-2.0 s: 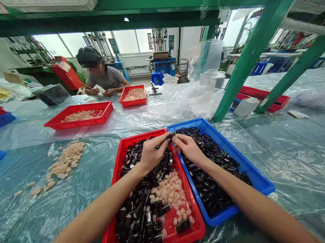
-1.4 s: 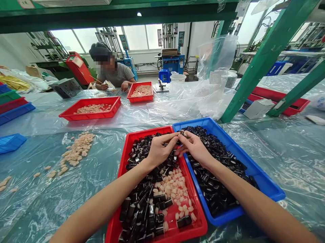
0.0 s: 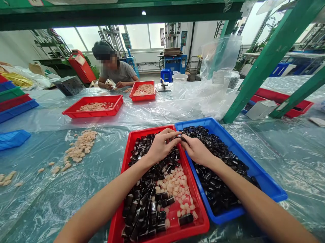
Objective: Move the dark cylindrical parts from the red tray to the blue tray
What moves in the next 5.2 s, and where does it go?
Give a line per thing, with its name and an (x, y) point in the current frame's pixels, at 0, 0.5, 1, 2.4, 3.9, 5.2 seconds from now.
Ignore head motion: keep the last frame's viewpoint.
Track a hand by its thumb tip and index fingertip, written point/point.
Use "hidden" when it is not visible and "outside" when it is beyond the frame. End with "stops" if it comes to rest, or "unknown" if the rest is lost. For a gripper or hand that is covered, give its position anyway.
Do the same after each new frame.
dark cylindrical part: (181, 137) (180, 139) (183, 138) (183, 146) hidden hidden
left hand: (180, 139)/(183, 133) (175, 139)/(181, 138) (175, 138)/(179, 139) (177, 149)/(183, 146) (167, 151)/(171, 153) (179, 139)/(182, 133)
right hand: (180, 141)/(177, 142) (184, 139)/(183, 143) (185, 139)/(185, 145) (184, 148)/(182, 149) (187, 142)/(186, 138) (178, 142)/(177, 146)

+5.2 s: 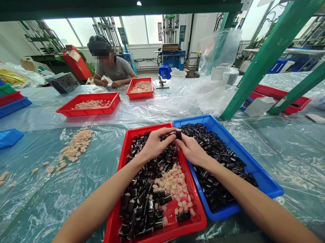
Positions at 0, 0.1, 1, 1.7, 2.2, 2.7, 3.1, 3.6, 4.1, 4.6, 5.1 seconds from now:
dark cylindrical part: (178, 135) (179, 135) (178, 138) (180, 136) (178, 144) (175, 144) (176, 140) (177, 141) (199, 127) hidden hidden
left hand: (177, 137)/(180, 131) (175, 137)/(179, 133) (173, 142)/(175, 142) (169, 135)/(176, 135) (175, 143)/(181, 142) (170, 144)/(177, 142) (170, 139)/(175, 137) (170, 137)/(175, 137) (168, 148)/(177, 143) (166, 146)/(171, 143) (168, 139)/(174, 133)
right hand: (176, 140)/(175, 144) (178, 140)/(176, 140) (182, 141)/(181, 142) (181, 140)/(180, 142) (180, 146)/(181, 144) (180, 146)/(179, 146) (181, 143)/(180, 142) (181, 141)/(181, 141) (199, 133)/(198, 125) (191, 138)/(190, 131) (188, 136)/(185, 134)

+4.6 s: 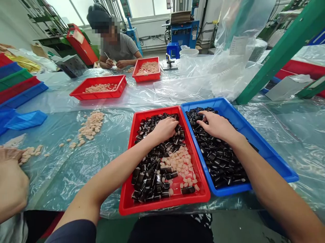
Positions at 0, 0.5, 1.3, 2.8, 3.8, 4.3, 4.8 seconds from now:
dark cylindrical part: hidden (176, 118) (185, 118) (182, 116) (183, 117) (184, 118) (184, 115)
left hand: (172, 128)/(176, 126) (174, 121)/(180, 115) (179, 118)/(186, 114) (181, 120)/(183, 113) (183, 118)/(184, 113) (180, 117)/(186, 114) (179, 115)/(183, 112)
right hand: (198, 121)/(198, 113) (195, 118)/(192, 116) (182, 123)/(180, 112) (178, 125)/(178, 125) (178, 124)/(177, 122) (183, 123)/(184, 125) (185, 119)/(187, 124)

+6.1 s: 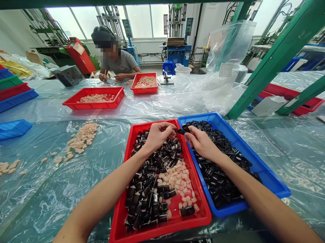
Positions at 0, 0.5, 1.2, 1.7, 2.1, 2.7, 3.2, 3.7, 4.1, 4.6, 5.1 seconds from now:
left hand: (174, 128)/(177, 130) (179, 138)/(183, 141) (179, 136)/(184, 135) (175, 135)/(180, 136) (178, 135)/(182, 136) (178, 132)/(177, 136) (179, 130)/(178, 135) (180, 132)/(178, 133) (180, 132)/(178, 134) (181, 134)/(180, 136) (183, 132)/(180, 136)
right hand: (186, 134)/(188, 139) (187, 133)/(190, 138) (184, 141)/(184, 141) stops

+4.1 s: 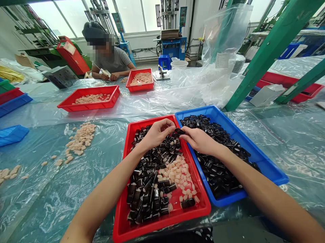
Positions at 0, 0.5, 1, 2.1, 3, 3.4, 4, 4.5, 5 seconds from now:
dark cylindrical part: (179, 132) (180, 132) (181, 131) (184, 126) stops
left hand: (176, 127)/(174, 130) (177, 130)/(176, 132) (179, 128)/(177, 131) (177, 145)/(179, 148) (176, 146)/(175, 148) (179, 147)/(176, 147) (175, 147)/(177, 149) (176, 146)/(177, 148) (178, 132)/(177, 134)
right hand: (181, 136)/(182, 137) (181, 136)/(180, 137) (181, 135)/(179, 135) (185, 130)/(188, 133) (184, 131)/(189, 134) (183, 132)/(190, 135) (184, 130)/(191, 134) stops

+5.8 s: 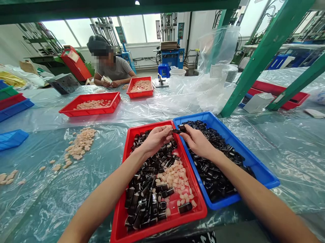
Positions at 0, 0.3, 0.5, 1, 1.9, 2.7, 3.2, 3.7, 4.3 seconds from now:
left hand: (174, 127)/(169, 134) (173, 128)/(171, 134) (173, 128)/(171, 134) (176, 127)/(180, 130) (176, 133)/(179, 131) (179, 140)/(183, 134) (180, 137)/(183, 131) (177, 136)/(182, 132) (174, 133)/(178, 131)
right hand: (181, 134)/(186, 137) (181, 133)/(185, 137) (181, 134)/(184, 137) (181, 133)/(180, 134) (176, 135)/(177, 143) (177, 134)/(182, 143) (179, 131)/(182, 141) (179, 133)/(181, 144) (179, 133)/(184, 142)

